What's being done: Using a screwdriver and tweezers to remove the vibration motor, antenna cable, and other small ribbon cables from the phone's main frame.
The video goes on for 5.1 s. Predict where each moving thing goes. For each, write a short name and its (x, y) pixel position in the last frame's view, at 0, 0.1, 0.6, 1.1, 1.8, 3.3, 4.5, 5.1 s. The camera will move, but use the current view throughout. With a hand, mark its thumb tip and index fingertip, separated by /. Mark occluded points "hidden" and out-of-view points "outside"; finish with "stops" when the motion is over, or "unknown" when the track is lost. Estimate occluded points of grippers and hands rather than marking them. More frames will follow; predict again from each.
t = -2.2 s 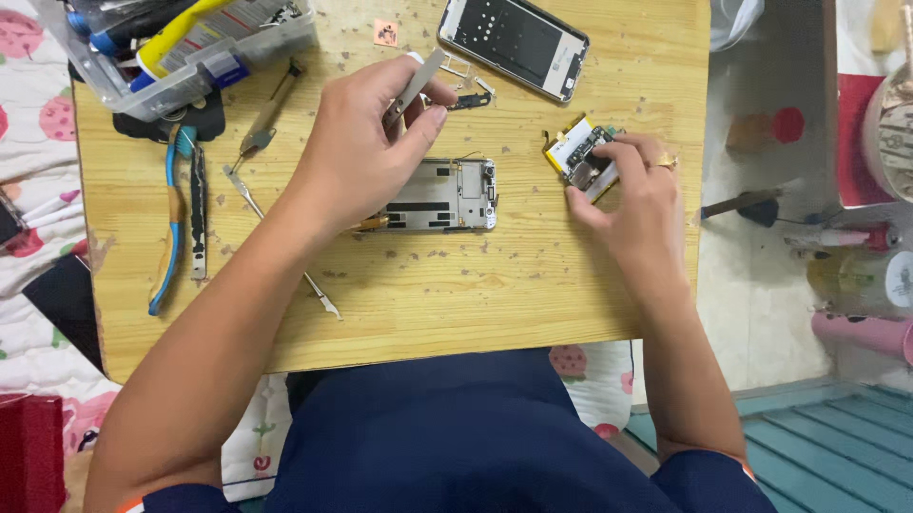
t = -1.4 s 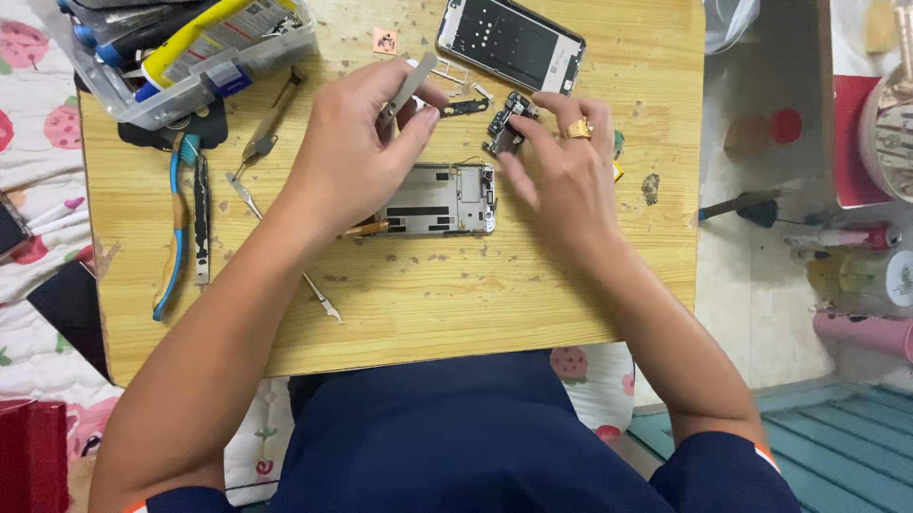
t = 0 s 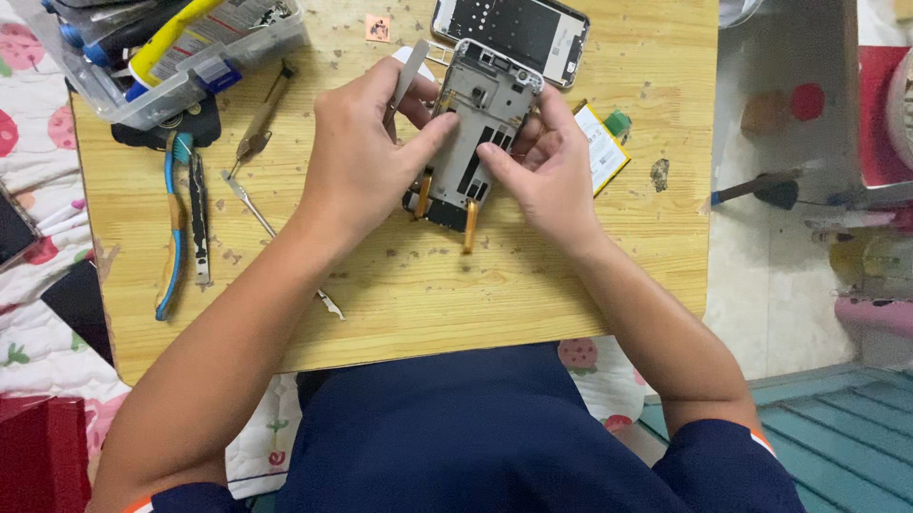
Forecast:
silver phone main frame with orange ribbon cables: (472, 137) (474, 137) (462, 170) (474, 157) (569, 110) (495, 151) (502, 155) (484, 163)
metal tweezers: (404, 84) (405, 86) (442, 121) (418, 101) (458, 99) (379, 72) (429, 113) (415, 107)
left hand: (451, 119)/(431, 101) (453, 120)/(430, 106) (456, 134)/(452, 106) (442, 107)/(434, 97) (443, 109)/(427, 120) (431, 96)/(418, 97) (497, 173)/(476, 134) (440, 150)/(480, 121)
right hand: (478, 144)/(500, 87) (480, 146)/(502, 92) (469, 163)/(474, 110) (486, 154)/(494, 105) (589, 92)/(582, 66) (515, 129)/(509, 83) (512, 128)/(492, 92) (527, 175)/(504, 118)

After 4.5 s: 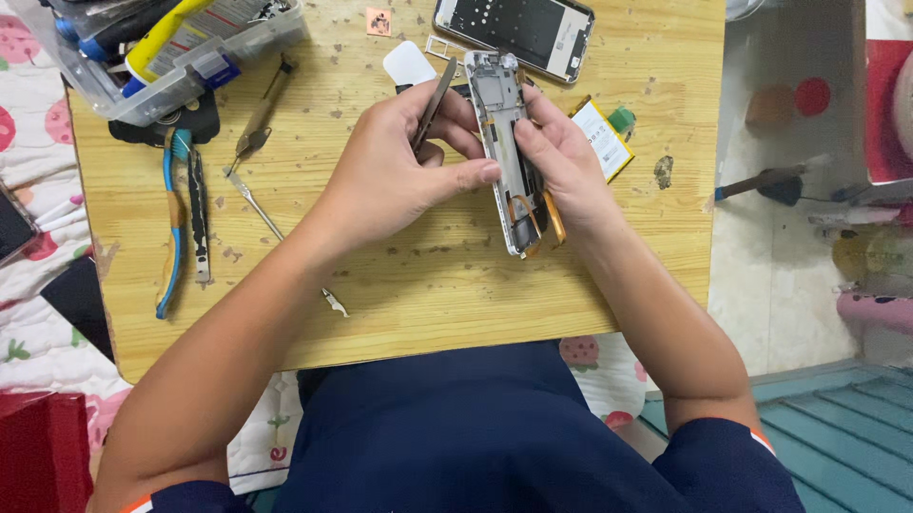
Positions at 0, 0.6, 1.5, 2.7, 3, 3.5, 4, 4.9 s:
silver phone main frame with orange ribbon cables: (505, 152) (487, 160) (468, 166) (535, 180) (552, 180) (547, 177) (548, 176) (533, 180)
metal tweezers: (431, 110) (416, 104) (337, 68) (423, 186) (475, 221) (469, 212) (463, 211) (432, 198)
left hand: (500, 171)/(478, 131) (441, 148)/(482, 118) (378, 60)/(324, 48) (470, 159)/(440, 177) (500, 206)/(473, 223) (492, 190)/(464, 211) (488, 183)/(463, 206) (480, 167)/(450, 186)
right hand: (515, 124)/(494, 87) (530, 173)/(506, 114) (507, 225)/(526, 103) (628, 136)/(528, 57) (654, 145)/(545, 51) (649, 140)/(547, 41) (653, 136)/(552, 40) (626, 152)/(527, 54)

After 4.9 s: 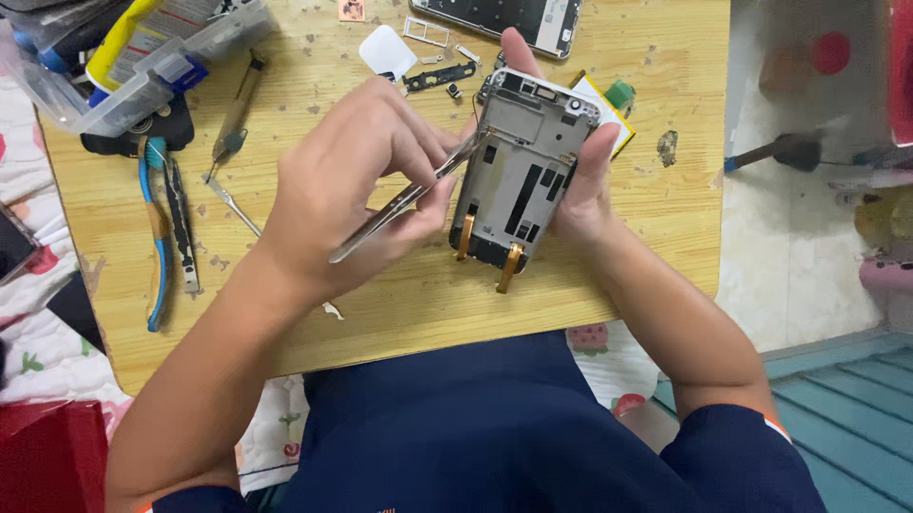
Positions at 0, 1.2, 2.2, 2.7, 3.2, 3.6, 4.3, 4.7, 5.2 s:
silver phone main frame with orange ribbon cables: (521, 170) (537, 168) (511, 158) (498, 154) (494, 158) (492, 156) (494, 159) (491, 162) (481, 161)
metal tweezers: (404, 201) (462, 214) (422, 188) (419, 156) (417, 133) (401, 128) (387, 157) (393, 153) (366, 132)
left hand: (455, 163)/(422, 187) (470, 190)/(442, 229) (447, 155)/(421, 180) (384, 104)/(388, 161) (456, 142)/(425, 147) (441, 126)/(430, 146) (445, 119)/(423, 144) (449, 117)/(420, 146) (420, 87)/(399, 120)
right hand: (616, 137)/(509, 31) (635, 131)/(522, 28) (505, 130)/(500, 54) (485, 131)/(500, 71) (482, 135)/(499, 86) (484, 128)/(493, 86) (486, 130)/(485, 89) (484, 127)/(479, 96) (471, 146)/(475, 63)

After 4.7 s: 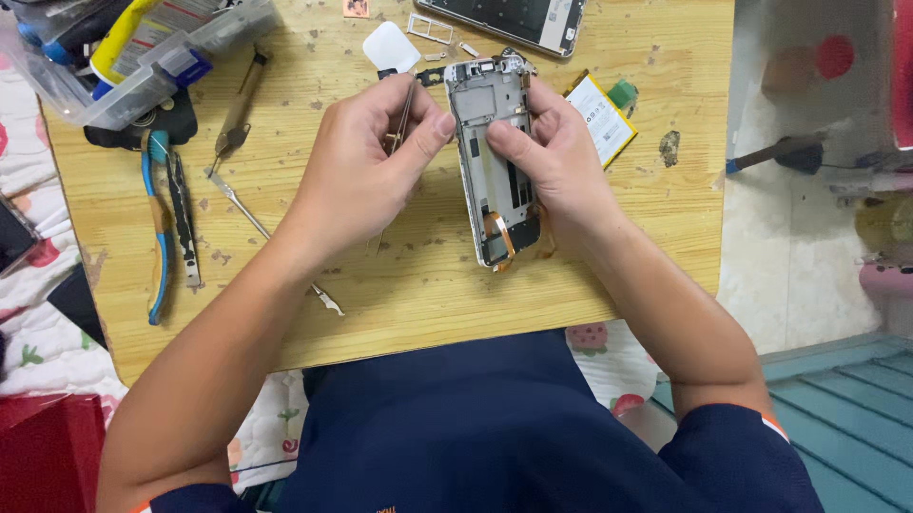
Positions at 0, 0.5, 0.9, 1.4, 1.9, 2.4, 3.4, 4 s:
silver phone main frame with orange ribbon cables: (494, 160) (483, 159) (481, 173) (472, 182) (495, 136) (516, 114) (539, 107) (528, 120)
metal tweezers: (395, 150) (369, 129) (366, 145) (359, 147) (327, 88) (448, 165) (437, 163) (446, 181)
left hand: (452, 115)/(422, 143) (424, 84)/(402, 116) (421, 96)/(406, 128) (419, 96)/(397, 125) (392, 72)/(374, 60) (473, 156)/(454, 160) (478, 165)/(472, 166) (501, 197)/(487, 197)
right hand: (487, 125)/(481, 94) (473, 143)/(478, 61) (476, 144)/(462, 98) (508, 104)/(466, 112) (547, 85)/(447, 120) (573, 84)/(474, 93) (598, 84)/(476, 103) (584, 95)/(476, 96)

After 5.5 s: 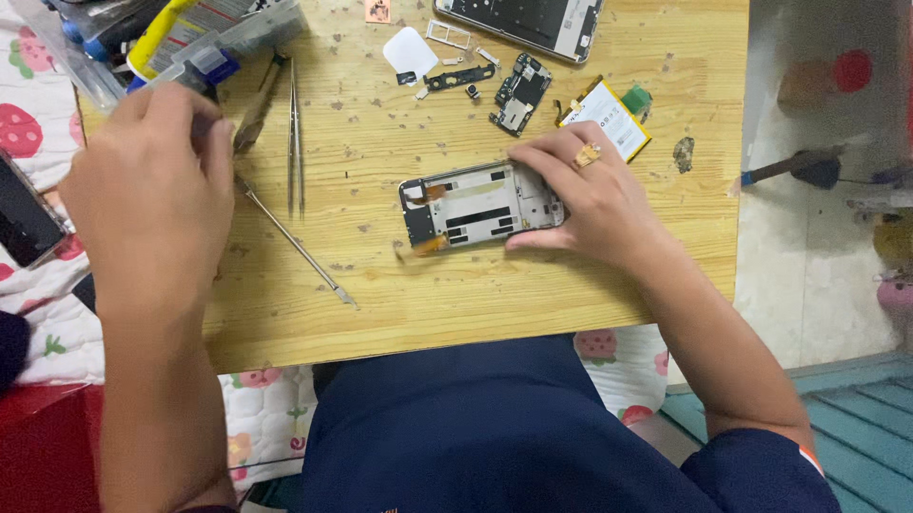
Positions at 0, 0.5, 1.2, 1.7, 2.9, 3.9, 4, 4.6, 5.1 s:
silver phone main frame with orange ribbon cables: (481, 205) (484, 194) (480, 192) (470, 196) (470, 196) stops
brown precision screwdriver: (258, 105) (250, 87) (219, 18) (267, 76) (286, 58) (428, 128) (429, 127) (437, 121) (442, 140)
left hand: (218, 126)/(204, 126) (243, 119)/(204, 107) (205, 60)/(184, 40) (260, 120)/(240, 92) (302, 64)/(280, 45) (437, 142)/(429, 98) (436, 144)/(430, 98) (424, 131)/(449, 77) (435, 140)/(468, 107)
right hand: (503, 251)/(515, 150) (498, 230)/(521, 142) (468, 254)/(479, 144) (442, 241)/(442, 171) (455, 241)/(461, 169) (456, 232)/(468, 164) stops

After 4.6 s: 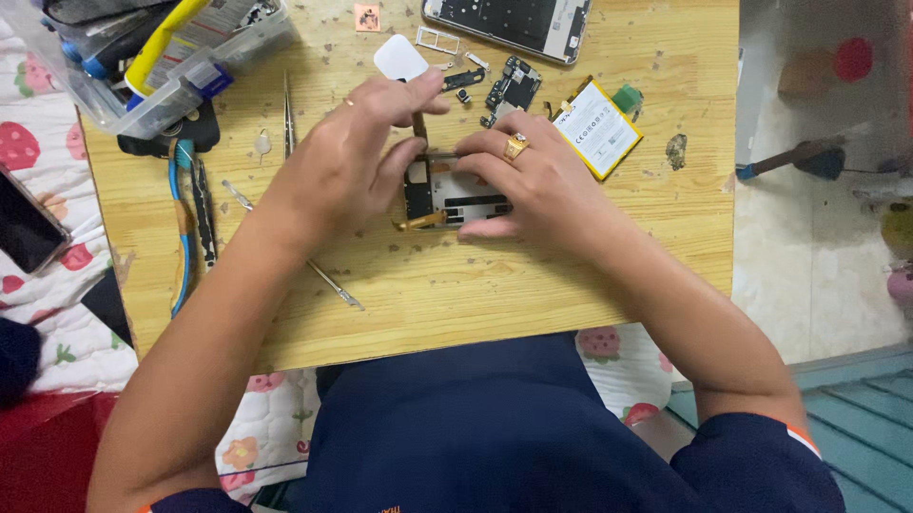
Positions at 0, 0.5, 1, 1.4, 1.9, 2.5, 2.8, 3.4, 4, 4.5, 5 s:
brown precision screwdriver: (419, 128) (426, 147) (424, 139) (424, 135) hidden hidden hidden hidden hidden hidden hidden
left hand: (414, 137)/(434, 83) (425, 145)/(455, 112) (432, 143)/(438, 106) (420, 141)/(441, 93) (440, 140)/(450, 119) (433, 138)/(457, 113) (438, 136)/(453, 115) (440, 141)/(453, 111) (434, 139)/(455, 109) (420, 141)/(450, 98) (434, 149)/(464, 97)

